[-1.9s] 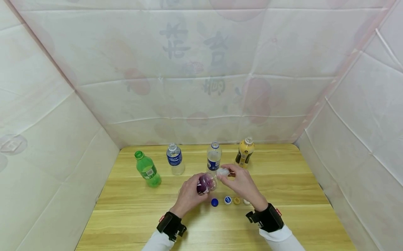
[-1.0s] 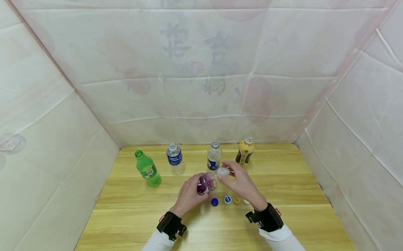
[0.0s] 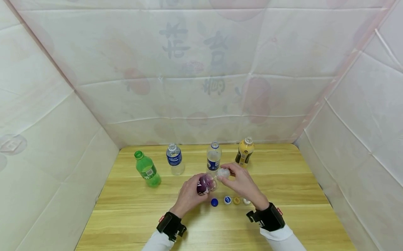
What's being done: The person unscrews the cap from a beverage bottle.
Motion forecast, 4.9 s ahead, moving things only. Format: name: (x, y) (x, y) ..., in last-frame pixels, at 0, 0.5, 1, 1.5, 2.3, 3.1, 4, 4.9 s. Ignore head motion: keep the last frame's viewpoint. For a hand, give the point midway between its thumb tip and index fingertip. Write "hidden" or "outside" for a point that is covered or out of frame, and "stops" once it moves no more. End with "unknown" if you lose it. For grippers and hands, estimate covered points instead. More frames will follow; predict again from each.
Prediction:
clear bottle with purple label: (206, 183) (206, 183) (206, 183) (205, 183) (203, 182) (199, 181) (197, 177) (194, 175)
translucent white bottle cap: (224, 173) (223, 173) (223, 172) (223, 171) (233, 174) (253, 186) (257, 198) (257, 199)
left hand: (203, 187) (204, 187) (203, 186) (203, 187) (200, 185) (198, 184) (195, 181) (191, 177)
right hand: (217, 174) (217, 175) (217, 170) (216, 172) (225, 175) (247, 187) (254, 201) (251, 200)

